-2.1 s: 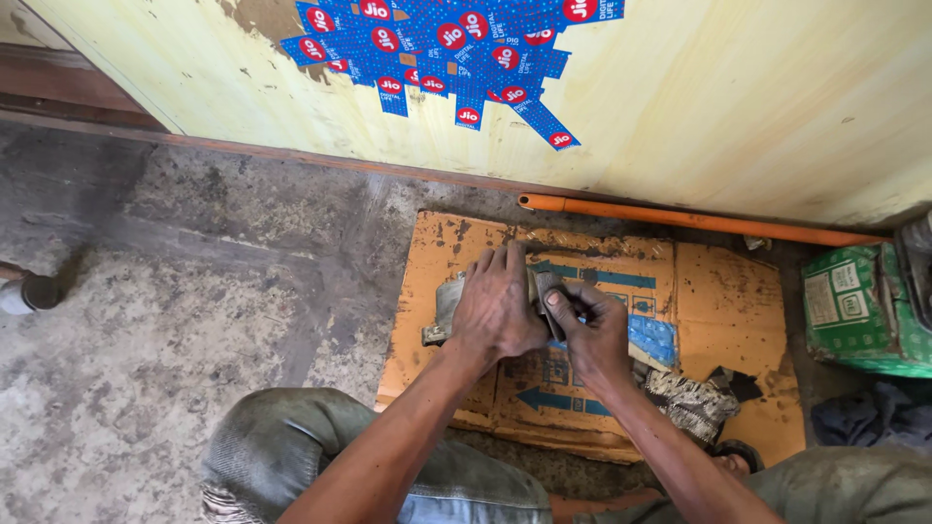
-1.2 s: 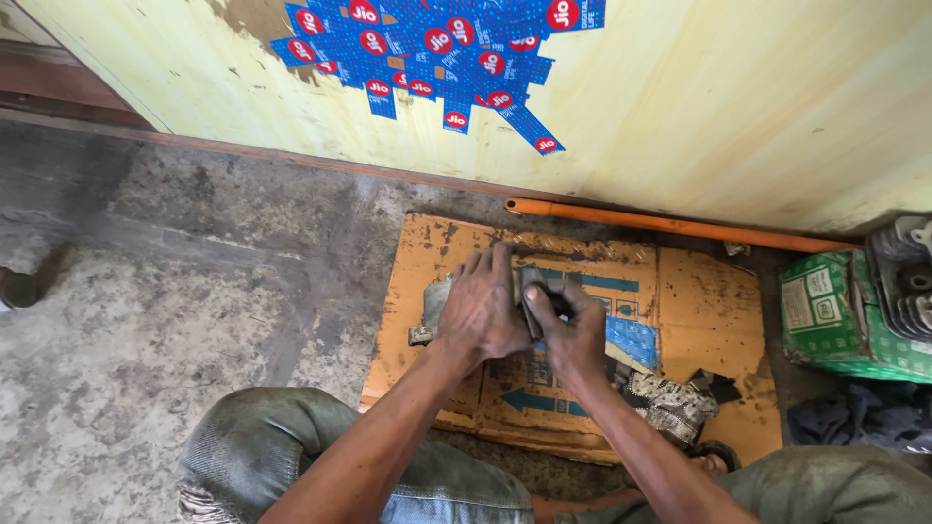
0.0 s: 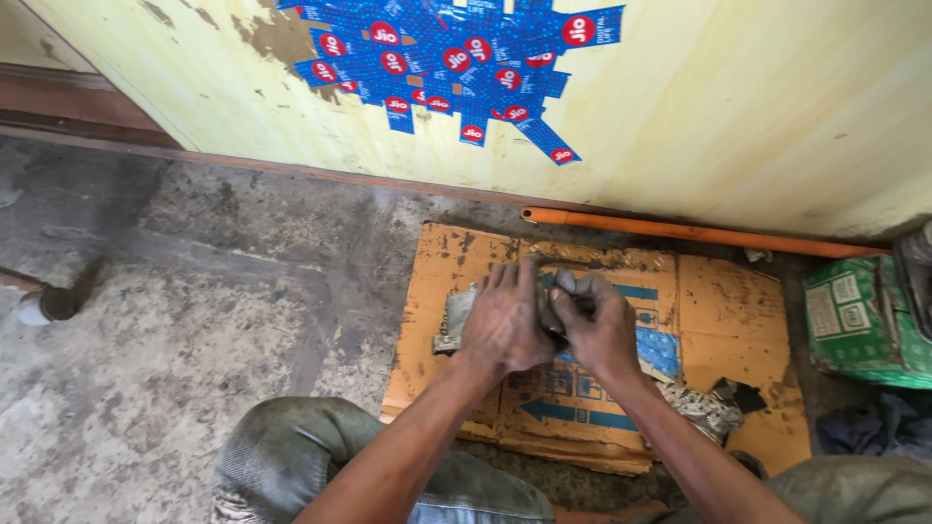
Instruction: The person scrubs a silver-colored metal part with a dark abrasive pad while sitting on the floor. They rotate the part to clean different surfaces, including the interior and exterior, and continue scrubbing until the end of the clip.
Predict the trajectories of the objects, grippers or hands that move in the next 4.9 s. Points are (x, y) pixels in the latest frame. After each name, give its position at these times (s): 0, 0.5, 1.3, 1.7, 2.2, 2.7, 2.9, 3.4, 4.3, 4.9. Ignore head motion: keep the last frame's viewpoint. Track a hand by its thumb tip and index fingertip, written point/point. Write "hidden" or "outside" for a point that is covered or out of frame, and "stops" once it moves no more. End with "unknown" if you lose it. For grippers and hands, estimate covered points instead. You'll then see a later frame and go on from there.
dark abrasive pad: (550, 304) (558, 300) (555, 314) (557, 305) (563, 310) stops
left hand: (548, 339)/(530, 263) (559, 342)/(535, 262) (560, 354)/(540, 263) (553, 340)/(539, 261) (555, 341)/(541, 262) (551, 334)/(538, 263) (547, 339)/(540, 267) (542, 342)/(538, 268) (552, 335)/(539, 262) (557, 320)/(535, 269)
right hand: (562, 297)/(569, 298) (556, 311)/(555, 310) (552, 330)/(556, 328) (553, 305)/(559, 327) (565, 314)/(566, 307) (568, 309)/(564, 304) (573, 303)/(568, 288) (574, 310)/(573, 311) (574, 319)/(573, 301) (574, 315)/(575, 304)

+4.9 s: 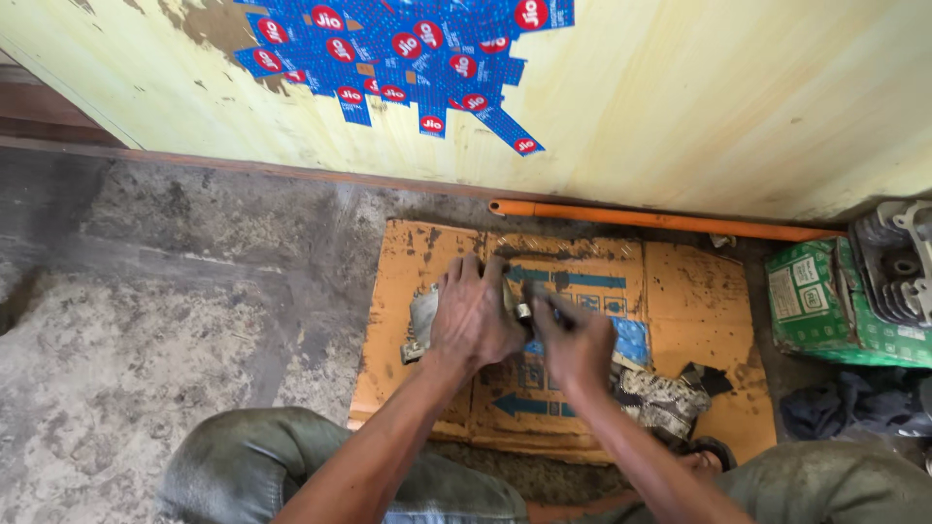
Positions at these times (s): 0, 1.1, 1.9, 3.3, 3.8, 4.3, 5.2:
dark abrasive pad: (534, 301) (536, 306) (530, 296) (531, 300) (575, 294) (534, 307) (569, 270)
left hand: (523, 316)/(498, 266) (530, 319)/(495, 273) (538, 334)/(496, 276) (539, 341)/(502, 274) (525, 343)/(500, 275) (531, 343)/(504, 274) (521, 345)/(513, 285)
right hand: (540, 310)/(541, 298) (538, 306)/(543, 316) (530, 306)/(533, 302) (531, 310)/(535, 309) (573, 290)/(574, 280) (534, 316)/(534, 304) (564, 278)/(568, 263)

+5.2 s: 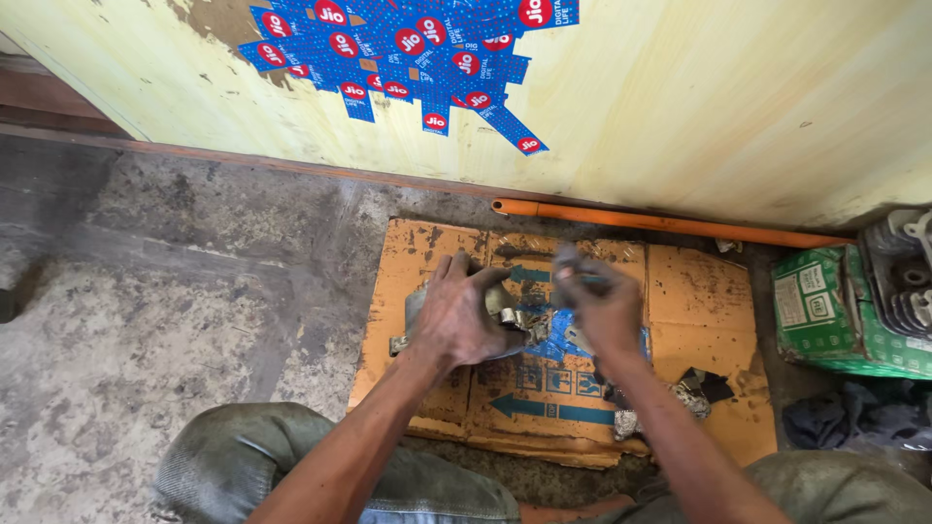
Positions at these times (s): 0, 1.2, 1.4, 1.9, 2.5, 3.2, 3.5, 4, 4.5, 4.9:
dark abrasive pad: (565, 272) (529, 297) (523, 286) (573, 270) (528, 312) (525, 291) (520, 293) (523, 287) (530, 289) (519, 282)
left hand: (514, 345)/(508, 285) (502, 336)/(502, 272) (500, 337)/(504, 276) (517, 345)/(502, 270) (526, 344)/(500, 267) (522, 346)/(501, 268) (523, 348)/(496, 267) (527, 342)/(498, 270) (529, 346)/(498, 274) (527, 346)/(489, 271)
right hand: (559, 280)/(564, 265) (527, 313)/(524, 314) (527, 304)/(523, 306) (574, 283)/(568, 286) (541, 312)/(535, 320) (535, 316)/(532, 310) (530, 320)/(534, 318) (529, 317)/(532, 314) (529, 322)/(531, 319) (522, 307)/(525, 307)

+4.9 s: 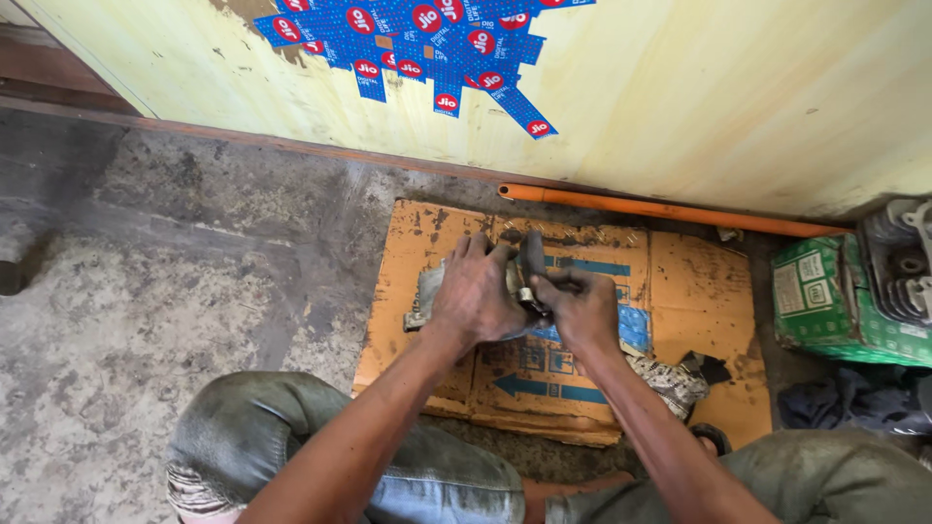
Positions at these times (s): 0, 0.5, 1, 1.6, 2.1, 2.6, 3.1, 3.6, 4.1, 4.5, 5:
silver metal engine cover: (469, 293) (470, 299) (472, 299) (476, 299) (475, 323) (477, 348) (482, 350) (489, 347) (491, 345) (489, 345) (487, 338)
dark abrasive pad: (533, 262) (542, 271) (531, 275) (541, 274) (585, 243) (534, 268) (518, 280) (544, 287) (547, 298) (572, 326) (554, 348)
left hand: (541, 323)/(503, 251) (541, 331)/(520, 264) (537, 326)/(511, 250) (546, 323)/(517, 249) (473, 299)/(515, 260) (504, 322)/(507, 292) (518, 328)/(486, 306) (526, 322)/(493, 301) (521, 325)/(496, 283) (518, 322)/(506, 266) (536, 320)/(531, 278)
right hand: (536, 286)/(538, 287) (549, 295)/(551, 286) (544, 302)/(544, 293) (549, 298)/(548, 297) (581, 269)/(577, 268) (545, 294)/(548, 290) (533, 298)/(536, 296) (547, 319)/(552, 325) (557, 324)/(559, 312) (578, 352)/(580, 307) (555, 360)/(551, 337)

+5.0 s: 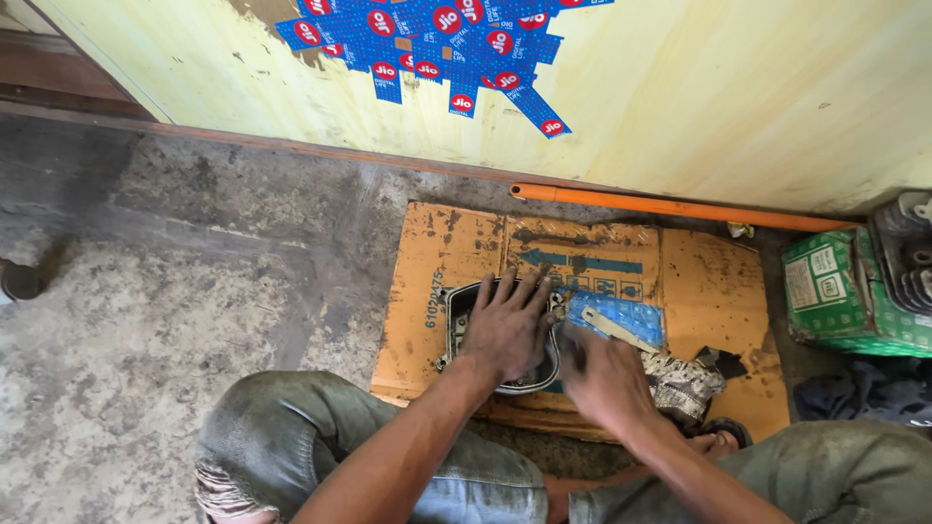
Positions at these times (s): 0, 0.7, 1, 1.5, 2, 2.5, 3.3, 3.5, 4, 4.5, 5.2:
silver metal engine cover: (502, 335) (506, 333) (505, 332) (487, 306) stops
dark abrasive pad: (569, 345) (610, 292) (616, 297) (567, 332) (522, 358) (537, 351) (538, 356) (537, 356) (535, 353) (545, 350) (550, 345)
left hand: (552, 316)/(546, 275) (586, 352)/(511, 267) (527, 414)/(557, 307) (477, 390)/(513, 258) (486, 366)/(490, 250) (505, 373)/(488, 250) (518, 377)/(487, 250) (517, 377)/(488, 251) (510, 370)/(489, 249) (512, 369)/(490, 246) (511, 373)/(496, 248)
right hand: (571, 357)/(566, 334) (609, 304)/(616, 277) (612, 301)/(631, 281) (584, 335)/(580, 322) (533, 363)/(522, 351) (556, 351)/(537, 347) (566, 346)/(548, 346) (570, 357)/(548, 349) (559, 357)/(539, 346) (572, 353)/(552, 348) (571, 349)/(547, 344)

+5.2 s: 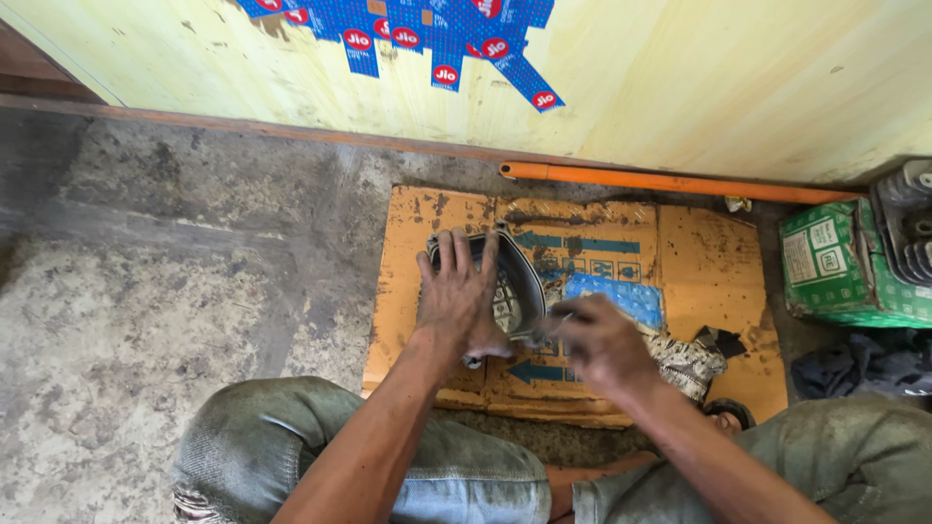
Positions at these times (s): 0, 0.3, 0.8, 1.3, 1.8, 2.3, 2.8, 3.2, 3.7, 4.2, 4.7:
silver metal engine cover: (486, 291) (509, 325) (504, 318) stops
dark abrasive pad: (546, 329) (610, 286) (562, 281) (572, 298) (569, 283) (571, 290) (547, 270) (545, 282) (569, 283) (596, 276) (565, 282)
left hand: (507, 360)/(486, 230) (479, 382)/(535, 250) (567, 369)/(516, 250) (560, 370)/(521, 250) (556, 370)/(525, 248) (556, 367)/(528, 248) (557, 364)/(523, 251) (560, 363)/(520, 251) stops
right hand: (567, 331)/(543, 328) (611, 282)/(600, 276) (559, 291)/(553, 273) (576, 308)/(570, 298) (561, 285)/(570, 291) (562, 292)/(574, 300) (548, 271)/(555, 270) (543, 284)/(548, 280) (578, 286)/(566, 285) (594, 289)/(581, 276) (574, 293)/(562, 284)

